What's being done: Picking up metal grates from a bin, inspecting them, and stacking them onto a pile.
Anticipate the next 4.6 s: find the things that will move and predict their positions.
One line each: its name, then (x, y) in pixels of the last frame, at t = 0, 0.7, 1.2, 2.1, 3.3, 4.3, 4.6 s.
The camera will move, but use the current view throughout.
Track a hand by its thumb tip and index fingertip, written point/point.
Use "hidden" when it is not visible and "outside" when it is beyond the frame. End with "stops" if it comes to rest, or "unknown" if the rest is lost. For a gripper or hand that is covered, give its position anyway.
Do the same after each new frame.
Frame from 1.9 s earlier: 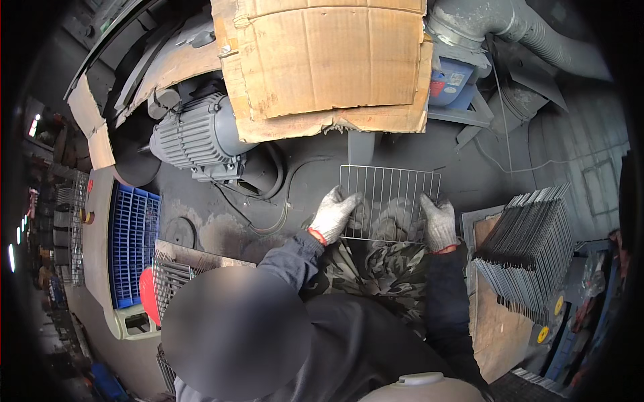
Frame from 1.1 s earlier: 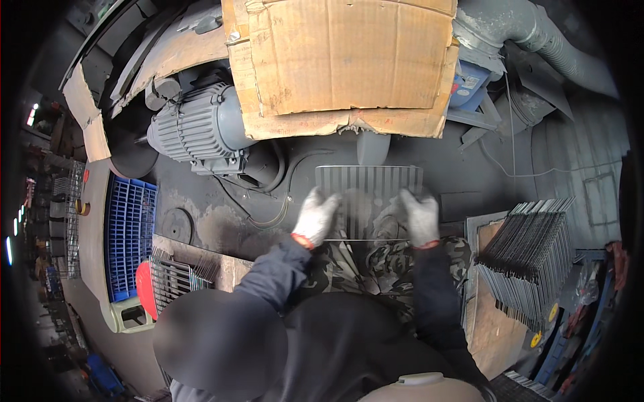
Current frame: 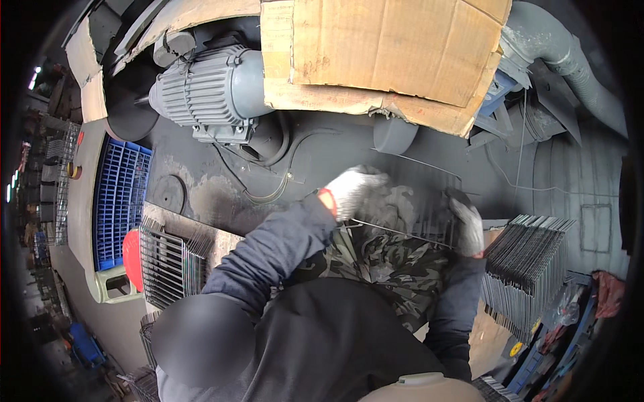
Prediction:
metal wire grate: (408, 198) (440, 219) (447, 208) (410, 197) (403, 197) (410, 233) (405, 238)
left hand: (382, 178)/(382, 179) (415, 201)/(417, 189) (391, 221)/(384, 189) (389, 185)/(377, 183) (373, 173)/(372, 174) (385, 220)/(391, 204) (369, 232)/(369, 219)
right hand: (456, 198)/(451, 193) (485, 230)/(485, 217) (461, 234)/(474, 223) (443, 202)/(441, 196) (445, 201)/(436, 195) (455, 254)/(460, 235) (444, 265)/(451, 249)

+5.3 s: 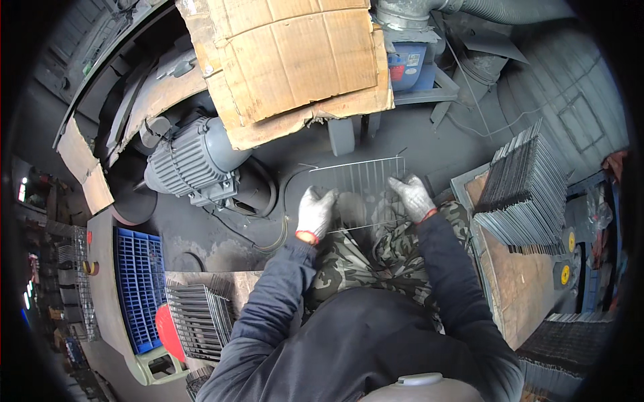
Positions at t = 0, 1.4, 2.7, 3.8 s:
metal wire grate: (360, 195) (355, 218) (350, 170) (351, 181)
left hand: (335, 191)/(331, 192) (324, 218)/(325, 211) (308, 175)/(319, 175) (310, 183)/(320, 183)
right hand: (390, 179)/(388, 178) (400, 218)/(392, 210) (395, 161)/(387, 165) (402, 186)/(391, 174)

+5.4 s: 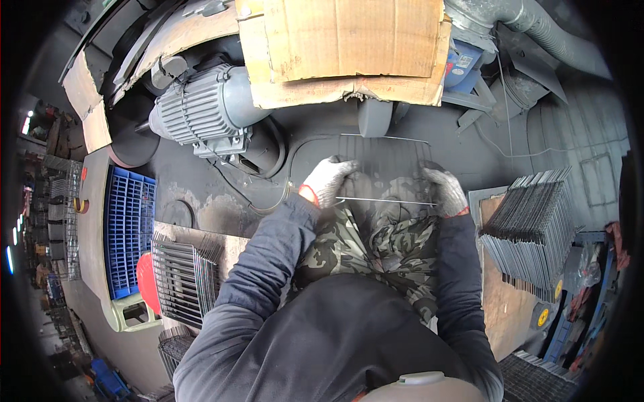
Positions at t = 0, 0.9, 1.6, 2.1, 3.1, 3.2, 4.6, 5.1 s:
metal wire grate: (386, 170) (396, 169) (343, 192) (392, 175) (386, 206) (383, 203) (565, 231) (562, 230)
metal wire grate: hidden hidden hidden hidden hidden hidden (185, 273) (166, 271)
left hand: (355, 164)/(355, 168) (361, 164)/(363, 165) (314, 204)/(308, 199) (366, 176)/(358, 179) (343, 193)/(349, 193) (341, 193)/(347, 192) (163, 245)/(155, 236) (145, 268)/(144, 266)
right hand: (426, 176)/(420, 172) (438, 174)/(429, 170) (383, 182)/(382, 175) (426, 162)/(424, 158) (449, 195)/(431, 187) (450, 192)/(430, 184) (563, 258)/(570, 232) (540, 243)/(559, 231)

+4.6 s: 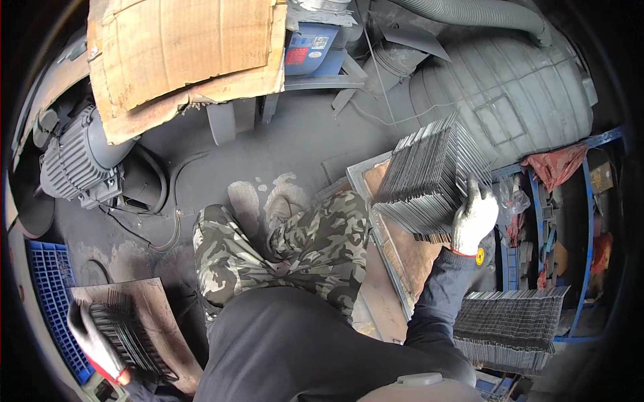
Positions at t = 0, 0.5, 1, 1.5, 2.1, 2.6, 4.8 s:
metal wire grate: (109, 334) (103, 339) (96, 333) (198, 231) (250, 183) (220, 189) (228, 178)
left hand: (80, 311)/(72, 304) (85, 342)/(84, 340) (74, 347)/(73, 345) (150, 237)/(143, 219) (218, 180)/(215, 180) (192, 182)/(188, 185) (188, 176)/(197, 178)
right hand: (474, 199)/(473, 173) (440, 193)/(459, 176) (442, 195)/(454, 179) (247, 226)/(263, 188) (277, 164)/(279, 165) (249, 167)/(250, 164) (263, 155)/(257, 160)

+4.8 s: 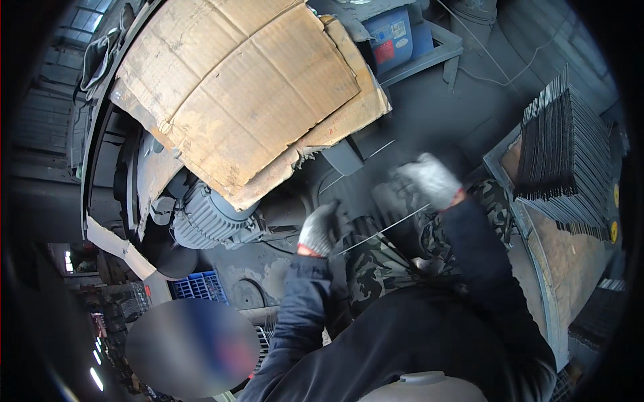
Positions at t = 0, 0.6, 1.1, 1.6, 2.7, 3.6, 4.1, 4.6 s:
metal wire grate: (370, 196) (339, 240) (367, 247) (372, 233) (363, 192) (409, 181) (380, 227) (401, 189)
left hand: (330, 203)/(340, 202) (306, 250)/(310, 249) (333, 253)/(329, 247) (342, 247)/(329, 242) (324, 203)/(334, 198) (343, 256)/(295, 251) (351, 238)/(347, 238) (372, 198)/(363, 194)
right hand: (400, 169)/(395, 174) (356, 209)/(351, 204) (401, 220)/(395, 207) (408, 203)/(408, 195) (405, 157)/(398, 161) (447, 203)/(449, 183) (453, 201)/(457, 176) (428, 172)/(428, 168)

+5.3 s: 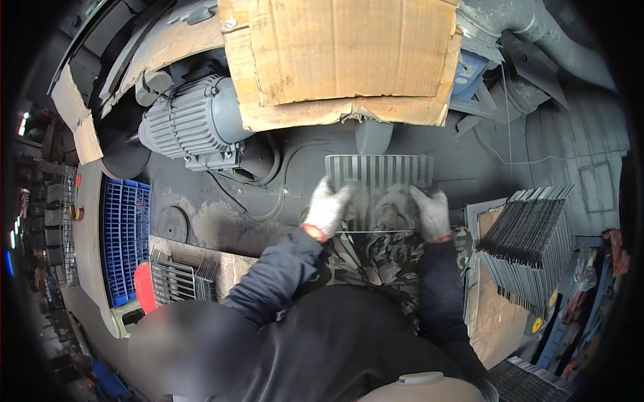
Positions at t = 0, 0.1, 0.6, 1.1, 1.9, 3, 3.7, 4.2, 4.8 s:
metal wire grate: (379, 193) (346, 195) (372, 195) (394, 194) (338, 188) (357, 217) (373, 218) (396, 242) (561, 251)
left hand: (352, 187)/(343, 178) (322, 190)/(316, 181) (345, 189)/(336, 182) (363, 187)/(361, 180) (304, 182)/(308, 183) (321, 211)/(323, 207) (324, 222)/(331, 207) (343, 243)/(344, 233) (145, 271)/(142, 266)
right hand: (411, 188)/(409, 184) (380, 188)/(379, 187) (402, 186)/(401, 183) (431, 194)/(425, 189) (380, 178)/(374, 176) (404, 209)/(399, 205) (435, 224)/(423, 203) (446, 255)/(446, 240) (557, 278)/(570, 258)

